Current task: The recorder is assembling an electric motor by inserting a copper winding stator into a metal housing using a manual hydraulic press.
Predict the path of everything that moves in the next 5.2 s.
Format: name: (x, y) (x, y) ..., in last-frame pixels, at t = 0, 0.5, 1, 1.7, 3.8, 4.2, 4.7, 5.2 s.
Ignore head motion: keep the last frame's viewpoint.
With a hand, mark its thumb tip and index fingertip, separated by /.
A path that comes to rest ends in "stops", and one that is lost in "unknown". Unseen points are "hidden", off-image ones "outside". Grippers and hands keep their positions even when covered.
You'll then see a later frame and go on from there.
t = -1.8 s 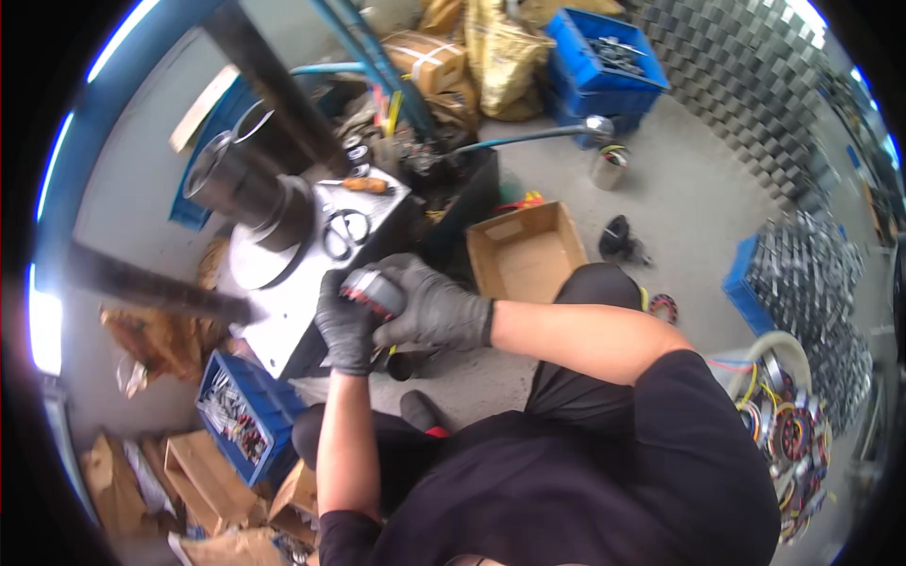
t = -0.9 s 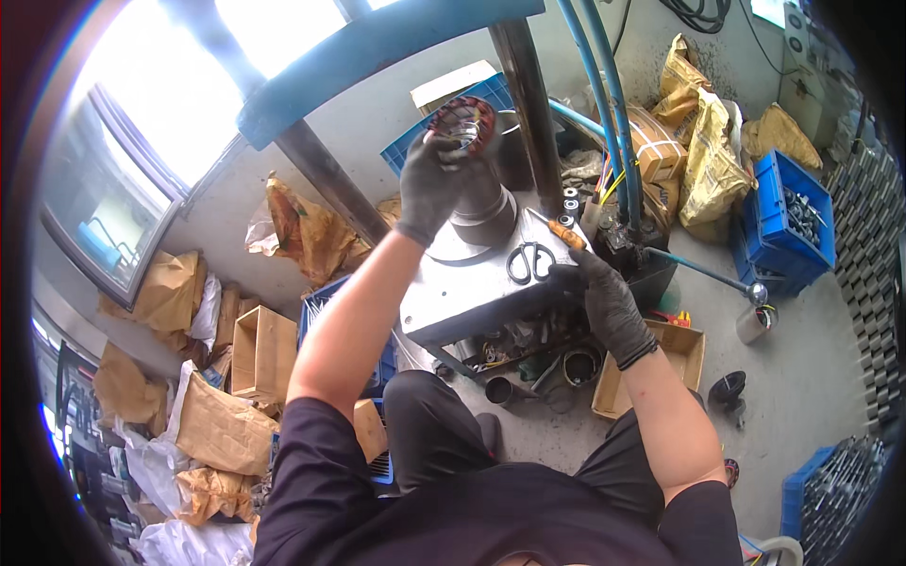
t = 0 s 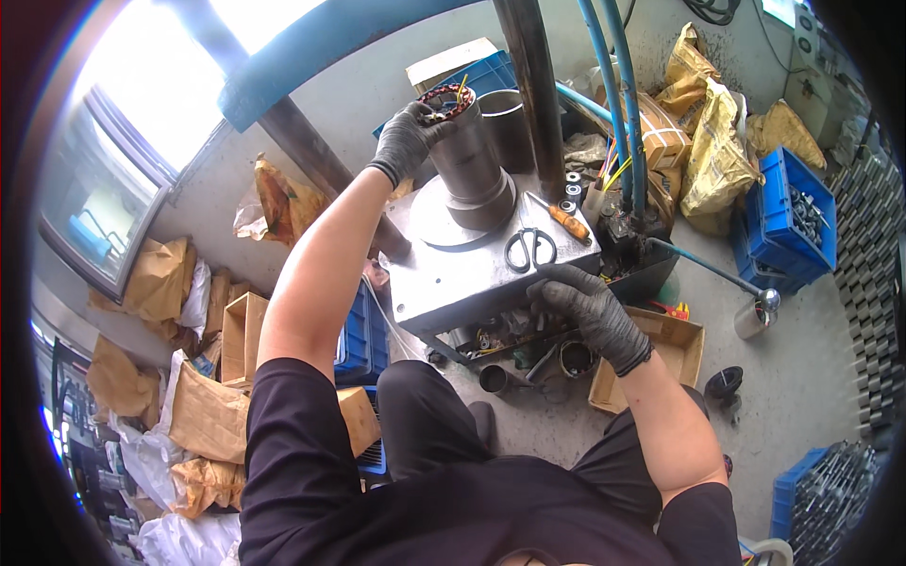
shiny steel motor housing: hidden hidden hidden hidden hidden hidden (396, 485) (316, 351)
white wrapping paper: hidden hidden hidden hidden hidden hidden (396, 485) (316, 351)
left hand: (454, 127)/(432, 114) (457, 131)/(431, 116) (460, 131)/(439, 116) (389, 192)/(380, 173) outside outside (405, 489)/(382, 474) (326, 386)/(307, 358)
right hand: (548, 289)/(536, 275) (544, 295)/(534, 279) (545, 297)/(536, 282) (561, 312)/(551, 284) (679, 309)/(674, 308) (658, 329)/(654, 329) (524, 374)/(522, 368) (436, 336)/(435, 322)

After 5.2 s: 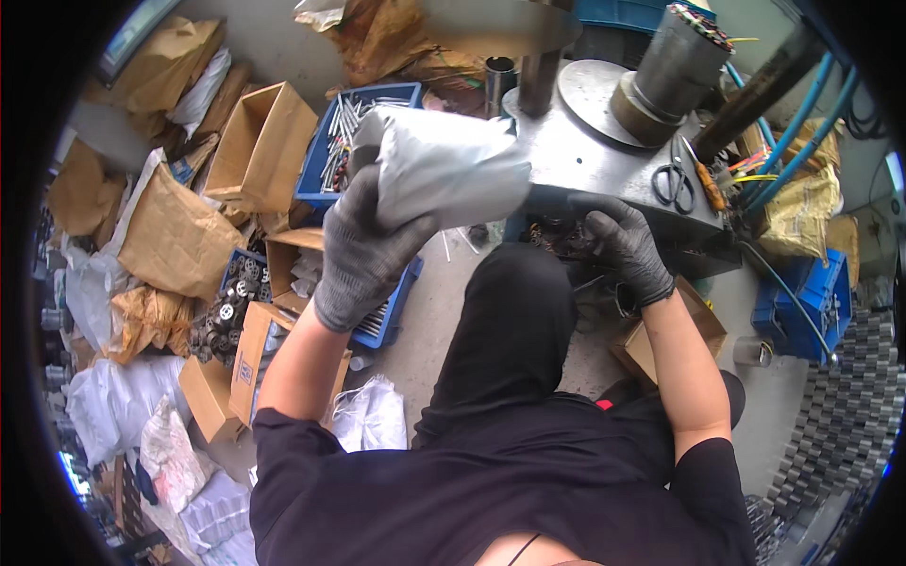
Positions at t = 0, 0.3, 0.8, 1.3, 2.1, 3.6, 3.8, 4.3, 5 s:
shiny steel motor housing: (442, 170) (680, 206) (659, 289) (610, 331) (602, 335) (601, 371) (568, 347) (615, 283) (783, 119)
white wrapping paper: (442, 170) (682, 207) (667, 301) (624, 335) (631, 275) (353, 270) (290, 266) (321, 272) (321, 272)
left hand: (435, 227)/(414, 175) (672, 183)/(674, 151) (650, 325)/(665, 295) (602, 216)/(605, 206) (654, 232)/(659, 228) (319, 258)/(300, 251) (311, 268)/(302, 255) (527, 287)/(565, 225) (764, 147)/(784, 137)
right hand: (590, 222)/(577, 202) (719, 245)/(708, 210) (694, 293)/(677, 282) (650, 315)/(637, 314) (658, 274)/(666, 258) (593, 352)/(601, 342) (591, 347)/(590, 338) (647, 291)/(645, 276) (824, 312)/(830, 306)

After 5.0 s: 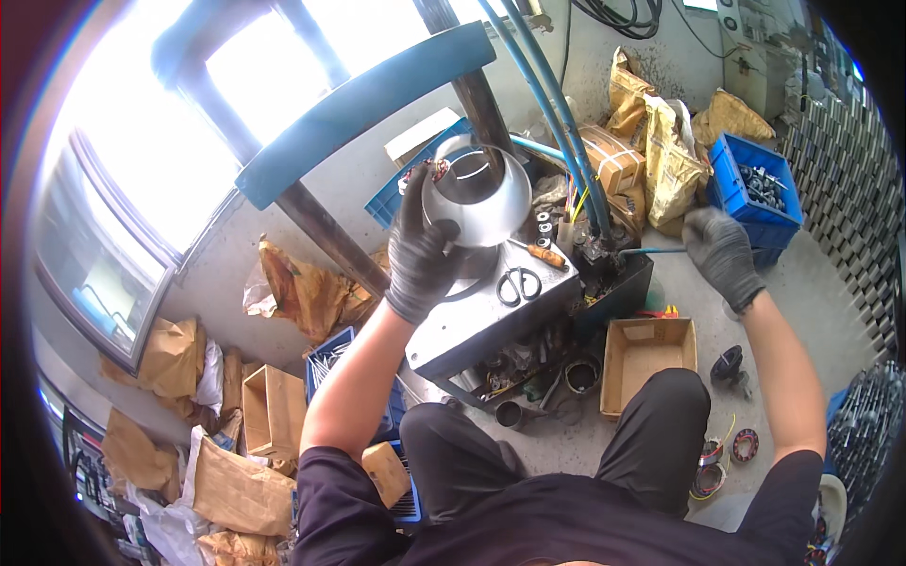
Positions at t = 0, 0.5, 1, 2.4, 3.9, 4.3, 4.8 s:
shiny steel motor housing: (476, 194) (419, 149) (405, 145) (402, 153) (413, 174) stops
press lever with ball knob: (658, 250) (642, 195) (647, 205) (650, 271) (655, 284) (652, 284) (645, 203)
left hand: (470, 238)/(456, 227) (420, 192)/(405, 186) (369, 136)/(363, 141) (412, 175)/(393, 172) (499, 287)/(488, 267) (531, 312)/(530, 286) (490, 278)/(476, 256)
right hand: (688, 234)/(691, 221) (641, 135)/(640, 133) (646, 151)/(649, 147) (700, 314)/(687, 302) (705, 337)/(713, 335) (706, 329)/(710, 328) (662, 119)/(657, 99)

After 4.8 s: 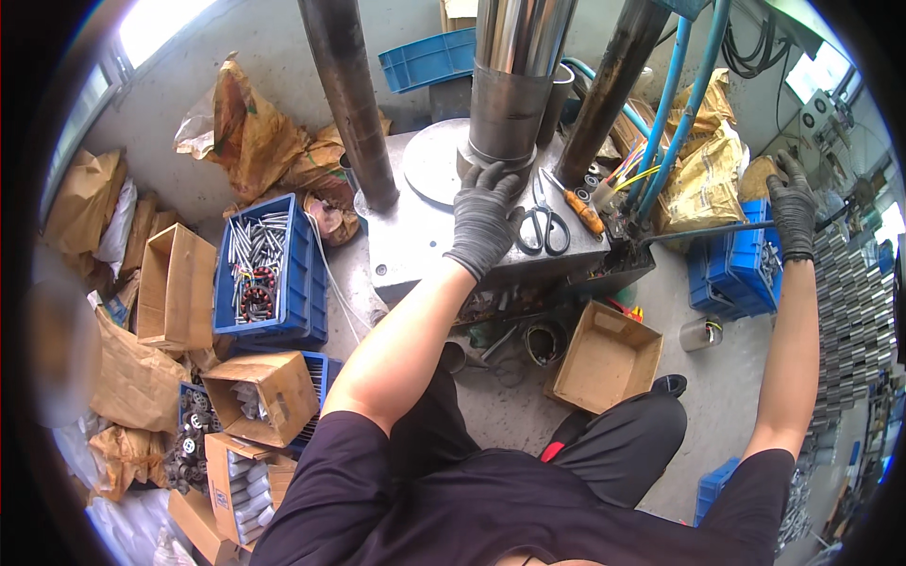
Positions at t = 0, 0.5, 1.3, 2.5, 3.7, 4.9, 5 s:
black-handled scissors: (542, 226) (530, 232) (423, 271) (402, 258) stops
press lever with ball knob: (715, 229) (681, 305) (687, 296) (680, 305) (679, 298) stops
left hand: (515, 206)/(513, 174) (523, 265)/(536, 249) (415, 307)/(417, 289) (503, 205)/(496, 164) (509, 208)/(507, 169) stops
right hand: (777, 178)/(780, 159) (710, 383)/(701, 373) (726, 351)/(720, 343) (711, 380)/(715, 385) (724, 365)/(712, 355) stops

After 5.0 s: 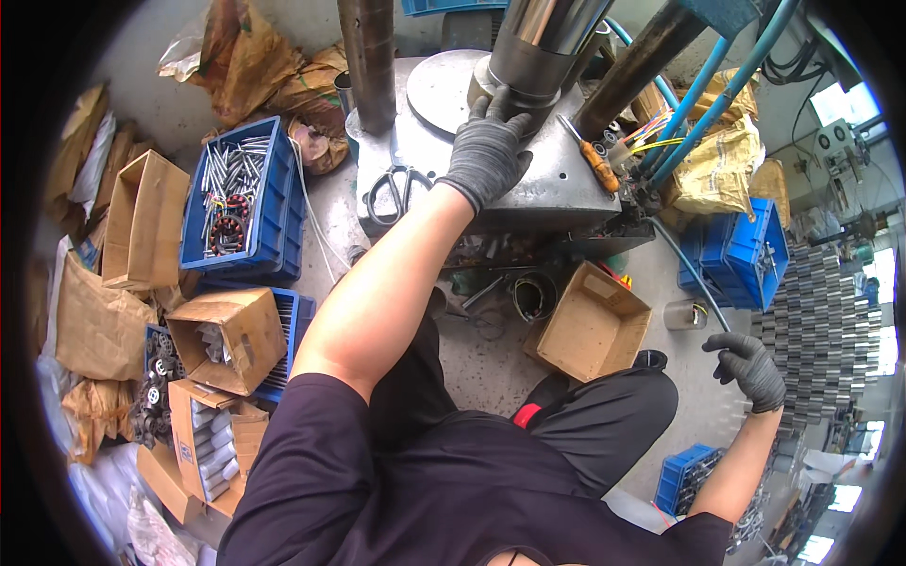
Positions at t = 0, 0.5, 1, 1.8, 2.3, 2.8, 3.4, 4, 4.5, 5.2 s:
shiny steel motor housing: (558, 23) (558, 23) (558, 23) (558, 23) (558, 23) (558, 23) (558, 23) (558, 23) (569, 25) (600, 267)
press lever with ball knob: (694, 275) (694, 272) (708, 262) (729, 208) (710, 195) (716, 198) (720, 222) (696, 255) stops
dark steel cylindrical mandrel: (528, 71) (528, 71) (528, 71) (528, 71) (528, 71) (528, 71) (528, 71) (528, 71) (530, 100) (561, 160)
left hand: (524, 152)/(530, 114) (522, 151)/(526, 115) (527, 162)/(531, 128) (531, 168)/(520, 156) (527, 209)/(528, 196) (524, 228)/(538, 202) (545, 226)/(549, 199) (552, 152)/(540, 126) (502, 105)/(519, 113) (568, 107)/(551, 80)
right hand: (726, 356)/(714, 344) (732, 347)/(720, 336) (767, 294)/(766, 281) (799, 143)/(796, 144) (790, 164)/(788, 163) (792, 165)/(793, 169) (794, 199)/(792, 201) (643, 26)/(654, 0) (549, 0)/outside (624, 291)/(603, 261)

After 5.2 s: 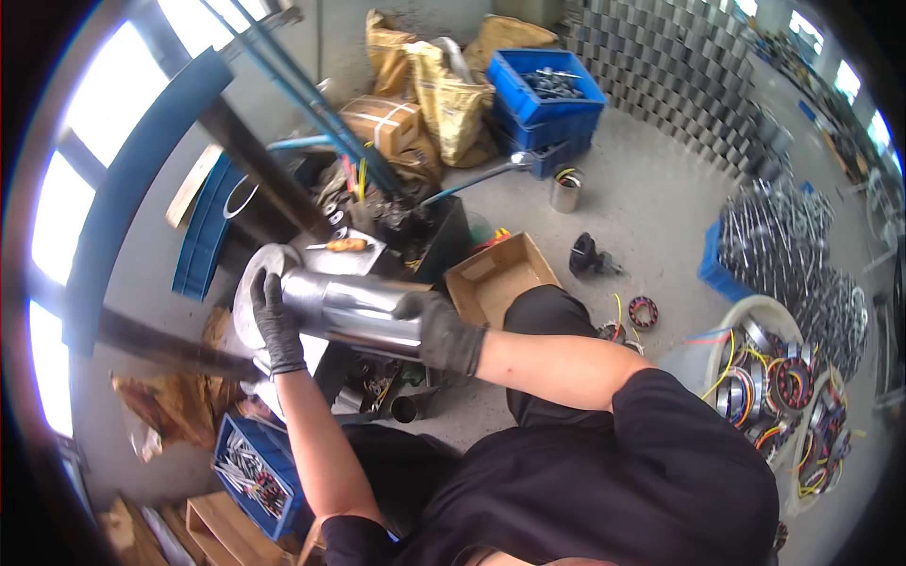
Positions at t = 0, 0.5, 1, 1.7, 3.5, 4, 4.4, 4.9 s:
shiny steel motor housing: (377, 316) (362, 317) (450, 311) (651, 251) (580, 212) (590, 204) stops
dark steel cylindrical mandrel: (303, 299) (295, 298) (333, 315) (335, 301) (299, 341) (314, 330) (325, 322) (344, 297)
left hand: (273, 274)/(261, 266) (307, 275)/(295, 271) (278, 289)/(276, 284) (285, 262)/(281, 270) (259, 286)/(265, 293) (271, 275)/(273, 282) (288, 272)/(282, 282) (286, 283)/(285, 284)
right hand: (397, 310)/(377, 308) (380, 311)/(376, 314) (460, 299)/(453, 301) (640, 239)/(637, 240) (592, 213)/(600, 215) (588, 222)/(587, 219) (546, 256)/(547, 251) (412, 290)/(406, 282)

